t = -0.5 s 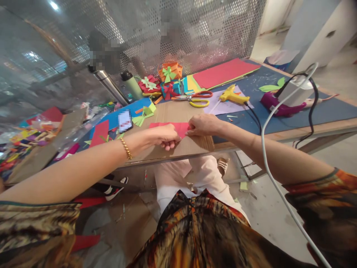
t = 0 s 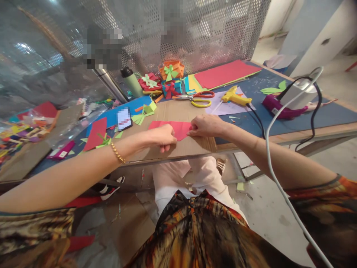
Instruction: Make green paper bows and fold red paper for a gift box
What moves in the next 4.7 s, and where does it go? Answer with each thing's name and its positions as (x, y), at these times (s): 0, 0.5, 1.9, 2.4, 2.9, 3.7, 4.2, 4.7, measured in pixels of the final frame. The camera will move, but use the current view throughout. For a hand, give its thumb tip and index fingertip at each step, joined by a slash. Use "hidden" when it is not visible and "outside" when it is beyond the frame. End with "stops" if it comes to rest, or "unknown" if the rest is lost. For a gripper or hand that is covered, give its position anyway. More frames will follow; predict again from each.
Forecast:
creased red paper sheet: (172, 129) (168, 129) (175, 135) (174, 130) (175, 132) (179, 130) stops
left hand: (174, 142)/(173, 145) (185, 156)/(183, 138) (164, 153)/(166, 151) (172, 152)/(173, 146) (173, 156)/(177, 154) (172, 140)/(174, 141) (172, 139)/(176, 137) (172, 139)/(177, 135)
right hand: (189, 133)/(195, 131) (191, 133)/(197, 132) (195, 135)/(192, 128) (176, 167)/(176, 146) (181, 159)/(178, 150) (184, 157)/(179, 147) stops

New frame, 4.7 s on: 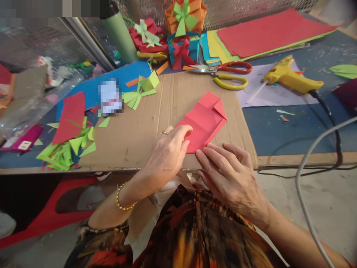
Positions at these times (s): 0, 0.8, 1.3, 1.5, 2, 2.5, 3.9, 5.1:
left hand: (185, 140)/(194, 134) (184, 140)/(192, 134) (184, 140)/(187, 149) (183, 141)/(185, 150) (183, 139)/(185, 148) (182, 139)/(185, 148) (183, 138)/(189, 140) (161, 142)/(172, 133)
right hand: (202, 167)/(196, 154) (204, 166)/(196, 158) (204, 166)/(197, 155) (204, 165)/(197, 155) (203, 166)/(197, 154) (202, 165)/(196, 153) (202, 165)/(195, 153) (193, 166)/(186, 153)

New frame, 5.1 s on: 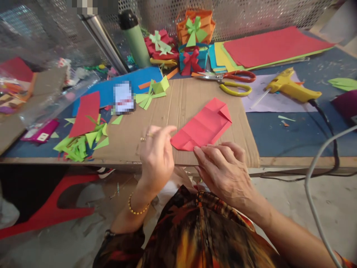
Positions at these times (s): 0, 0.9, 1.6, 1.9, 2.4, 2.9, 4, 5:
left hand: (172, 138)/(182, 130) (193, 165)/(190, 148) (199, 168)/(195, 150) (202, 169)/(196, 151) (200, 166)/(197, 149) (204, 167)/(197, 149) (207, 170)/(197, 151) (208, 170)/(196, 151)
right hand: (199, 162)/(193, 150) (198, 164)/(195, 150) (200, 162)/(195, 152) (205, 167)/(203, 155) (202, 168)/(200, 155) (207, 147)/(227, 159) (200, 151)/(216, 158) (209, 150)/(216, 158)

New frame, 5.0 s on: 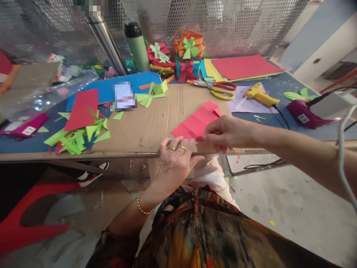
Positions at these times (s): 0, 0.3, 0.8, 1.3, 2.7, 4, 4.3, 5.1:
left hand: (205, 155)/(195, 140) (202, 153)/(195, 140) (199, 155)/(193, 139) (206, 158)/(197, 138) (210, 159)/(202, 137) (207, 156)/(198, 139) (212, 159)/(203, 137) (208, 155)/(202, 136)
right hand: (205, 139)/(212, 145) (209, 147)/(209, 150) (209, 148)/(210, 158) (204, 151)/(205, 156) (205, 150)/(204, 156) (205, 151)/(203, 152) (216, 152)/(208, 140) (210, 165)/(203, 136)

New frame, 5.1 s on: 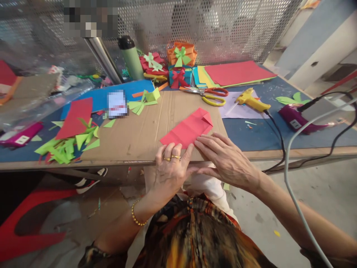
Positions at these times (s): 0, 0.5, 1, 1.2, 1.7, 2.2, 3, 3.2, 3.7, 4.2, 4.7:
left hand: (198, 163)/(192, 144) (194, 163)/(185, 143) (178, 165)/(165, 142) (200, 173)/(186, 141) (205, 167)/(195, 143) (187, 162)/(178, 139) (191, 167)/(189, 138) (192, 166)/(188, 139) (187, 166)/(177, 139) (173, 143)/(175, 129) (161, 137)/(158, 137)
right hand: (197, 175)/(192, 144) (192, 171)/(188, 147) (193, 167)/(187, 148) (193, 166)/(187, 147) (213, 142)/(205, 127) (197, 158)/(208, 149) (190, 169)/(193, 142) (193, 164)/(194, 142) (200, 160)/(201, 143) (189, 131)/(190, 124) (181, 121)/(188, 122)

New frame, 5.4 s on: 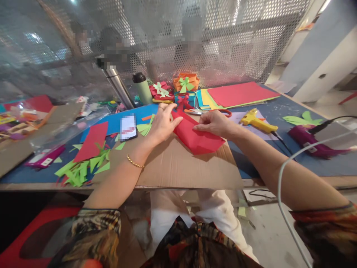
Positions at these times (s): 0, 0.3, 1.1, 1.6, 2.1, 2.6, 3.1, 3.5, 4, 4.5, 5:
creased red paper sheet: (195, 135) (191, 133) (188, 109) (188, 112) (193, 101) (192, 99) (191, 111) (183, 140) (179, 150) (183, 150) (188, 153)
left hand: (179, 118)/(178, 108) (180, 113)/(172, 110) (167, 108)/(165, 105) (164, 105)/(160, 103) (179, 113)/(176, 115) (175, 107)/(174, 111) (163, 100)/(162, 102) (167, 111)/(161, 116) (168, 125)/(159, 126) (159, 134)/(155, 137) (164, 137)/(158, 137)
right hand: (192, 128)/(202, 129) (191, 127)/(203, 129) (207, 104)/(214, 112) (211, 97)/(218, 109) (213, 93)/(221, 107) (217, 90)/(226, 103) (211, 94)/(219, 107) (193, 119)/(205, 125) (206, 111)/(207, 115) (206, 105)/(213, 112) (209, 127)/(213, 132)

